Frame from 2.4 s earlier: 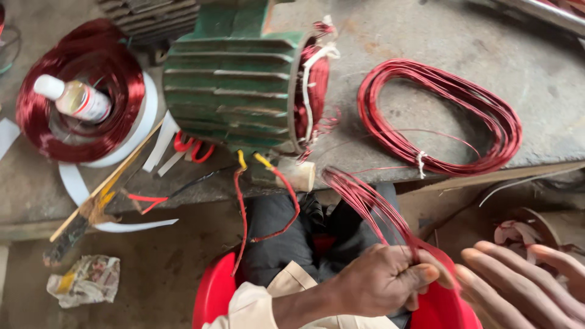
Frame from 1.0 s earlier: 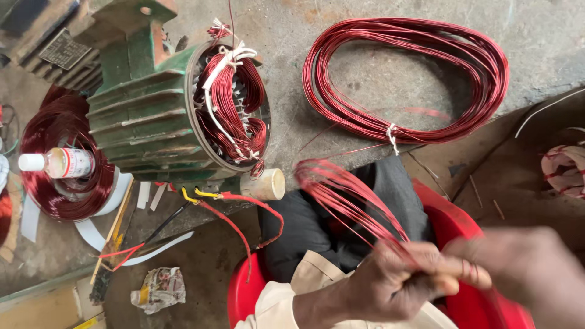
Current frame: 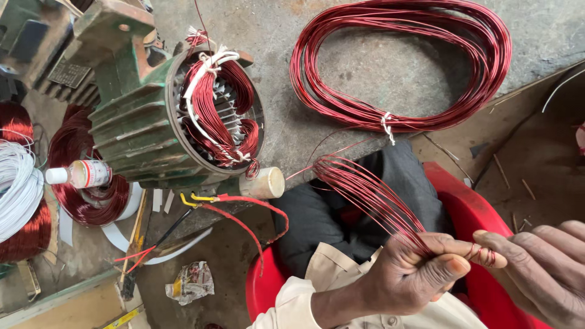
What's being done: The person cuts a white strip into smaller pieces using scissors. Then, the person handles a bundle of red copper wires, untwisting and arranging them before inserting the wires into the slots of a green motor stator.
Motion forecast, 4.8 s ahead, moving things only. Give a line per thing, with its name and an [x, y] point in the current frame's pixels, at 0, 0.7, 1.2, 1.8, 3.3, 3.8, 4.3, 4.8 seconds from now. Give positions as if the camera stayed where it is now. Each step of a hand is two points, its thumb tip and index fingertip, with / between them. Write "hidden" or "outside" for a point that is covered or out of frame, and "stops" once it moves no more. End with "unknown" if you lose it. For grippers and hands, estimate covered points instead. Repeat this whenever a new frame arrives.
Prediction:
small red copper wire coil: [379, 206] [373, 211] [377, 200] [378, 198] [381, 186] [358, 168] [350, 169] [349, 181]
left hand: [460, 268]/[471, 268] [466, 270]/[472, 255] [453, 252]/[464, 243] [449, 250]/[458, 239] [462, 253]/[449, 251] [444, 227]/[434, 222] [445, 220]/[436, 216] [443, 222]/[437, 176]
right hand: [491, 262]/[493, 235] [490, 251]/[475, 236] [480, 261]/[479, 241] [469, 242]/[474, 211] [488, 270]/[507, 238] [489, 220]/[473, 188] [482, 205]/[476, 189] [447, 223]/[479, 164]

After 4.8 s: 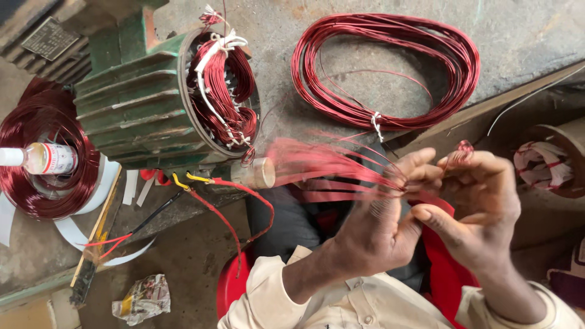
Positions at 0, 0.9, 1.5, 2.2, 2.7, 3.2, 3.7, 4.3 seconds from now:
small red copper wire coil: [338, 172] [359, 157] [305, 222] [283, 165] [275, 139] [286, 140] [331, 141] [336, 154]
large red copper wire coil tied with white string: [386, 72] [386, 72] [386, 72] outside outside stops
left hand: [420, 211]/[419, 165] [315, 166]/[267, 83] [239, 327]/[241, 303] [149, 197]/[183, 202] [108, 184]/[151, 189] [154, 173]/[196, 176] [235, 175]/[264, 185] [226, 162]/[257, 162]
right hand: [426, 208]/[452, 159] [433, 179]/[430, 169] [370, 199]/[356, 183] [409, 71]/[402, 54] [399, 173]/[358, 146] [449, 124]/[432, 76] [412, 100]/[390, 116] [432, 128]/[410, 120]

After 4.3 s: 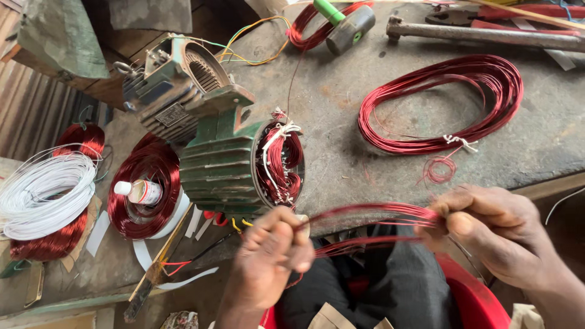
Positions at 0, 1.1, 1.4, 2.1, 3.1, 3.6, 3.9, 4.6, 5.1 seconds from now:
small red copper wire coil: [366, 228] [356, 225] [358, 219] [349, 232] [375, 231] [385, 242] [381, 229] [393, 229] [393, 230]
left hand: [276, 224]/[299, 227] [275, 208]/[289, 215] [266, 220]/[293, 219] [274, 213]/[290, 220] [305, 226]/[318, 228] [346, 299]/[352, 268] [353, 261]/[361, 222] [375, 281]/[362, 213] [359, 286]/[364, 224]
right hand: [457, 217]/[439, 206] [398, 222]/[409, 182] [400, 221]/[404, 188] [427, 221]/[433, 196] [415, 210]/[412, 187] [434, 215]/[429, 198] [417, 242]/[420, 172] [392, 263]/[401, 169] [401, 262]/[409, 174]

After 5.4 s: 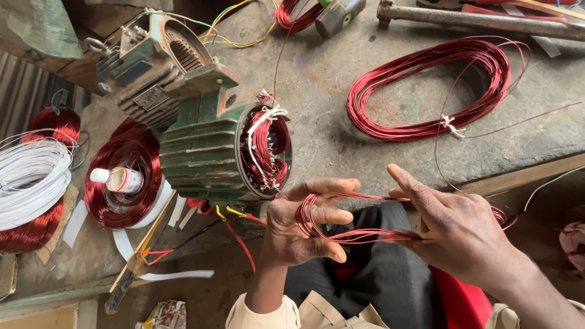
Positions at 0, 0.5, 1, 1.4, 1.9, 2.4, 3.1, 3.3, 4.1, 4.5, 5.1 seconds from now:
small red copper wire coil: [370, 217] [370, 215] [366, 215] [368, 208] [367, 214] [371, 236] [383, 211] [355, 219] [344, 239] stops
left hand: [339, 266]/[347, 215] [335, 258]/[345, 224] [333, 229]/[352, 216] [278, 176]/[304, 197] [324, 195]/[336, 221] [307, 218]/[312, 254] [293, 216]/[308, 239] [256, 227]/[265, 251] [289, 294]/[288, 261] [296, 285]/[296, 254] [290, 281]/[291, 257]
right hand: [395, 243]/[391, 159] [386, 249]/[391, 161] [382, 241]/[394, 168] [373, 223]/[391, 184] [369, 245]/[378, 184] [398, 232]/[381, 212] [343, 253]/[336, 234] [378, 232]/[368, 236] [402, 261]/[406, 197] [405, 263]/[396, 203] [400, 266]/[395, 211]

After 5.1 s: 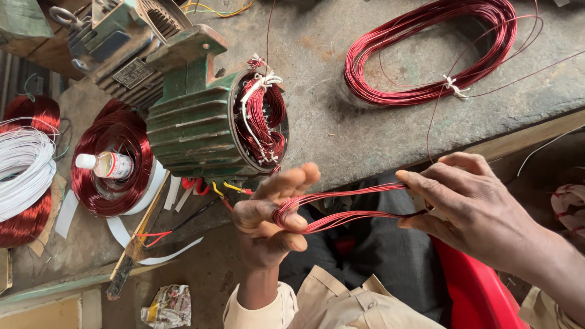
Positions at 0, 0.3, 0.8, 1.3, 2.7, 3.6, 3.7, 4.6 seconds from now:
small red copper wire coil: [352, 206] [353, 205] [351, 204] [347, 200] [362, 214] [332, 218] [331, 221] [345, 212]
left hand: [295, 248]/[295, 224] [297, 247]/[300, 224] [297, 230]/[297, 218] [288, 217]/[297, 206] [255, 205]/[277, 207] [282, 208]/[296, 215] [250, 206]/[267, 215] [275, 205]/[295, 222]
right hand: [403, 229]/[397, 175] [406, 225]/[398, 180] [407, 219]/[399, 185] [378, 222]/[383, 188] [422, 237]/[402, 228] [330, 223]/[315, 207] [357, 221]/[341, 209] [343, 206]/[343, 189]

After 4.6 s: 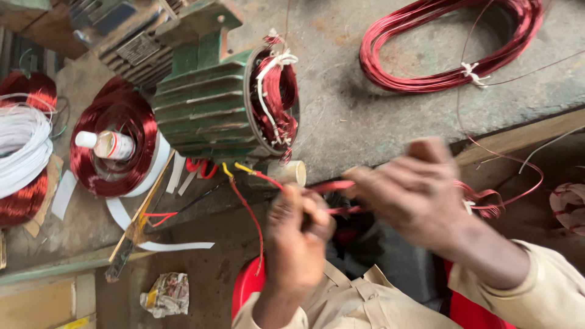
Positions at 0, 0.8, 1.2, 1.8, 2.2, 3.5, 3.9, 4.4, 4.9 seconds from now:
small red copper wire coil: [356, 197] [366, 179] [415, 184] [412, 172] [403, 171] [384, 163] [379, 168] [373, 169] [375, 182]
left hand: [285, 189]/[304, 207] [264, 196]/[284, 202] [320, 210]/[334, 198] [336, 198]/[346, 185] [331, 178]/[336, 170] [299, 170]/[311, 161] [321, 185]/[331, 171] [270, 168]/[304, 162] [300, 207]/[313, 185]
right hand: [355, 191]/[356, 174] [418, 163]/[449, 169] [367, 227]/[375, 206] [381, 205]/[388, 184] [434, 164]/[431, 156] [408, 189]/[415, 175] [397, 200]/[404, 188] [417, 196]/[411, 178] [424, 205]/[437, 195]

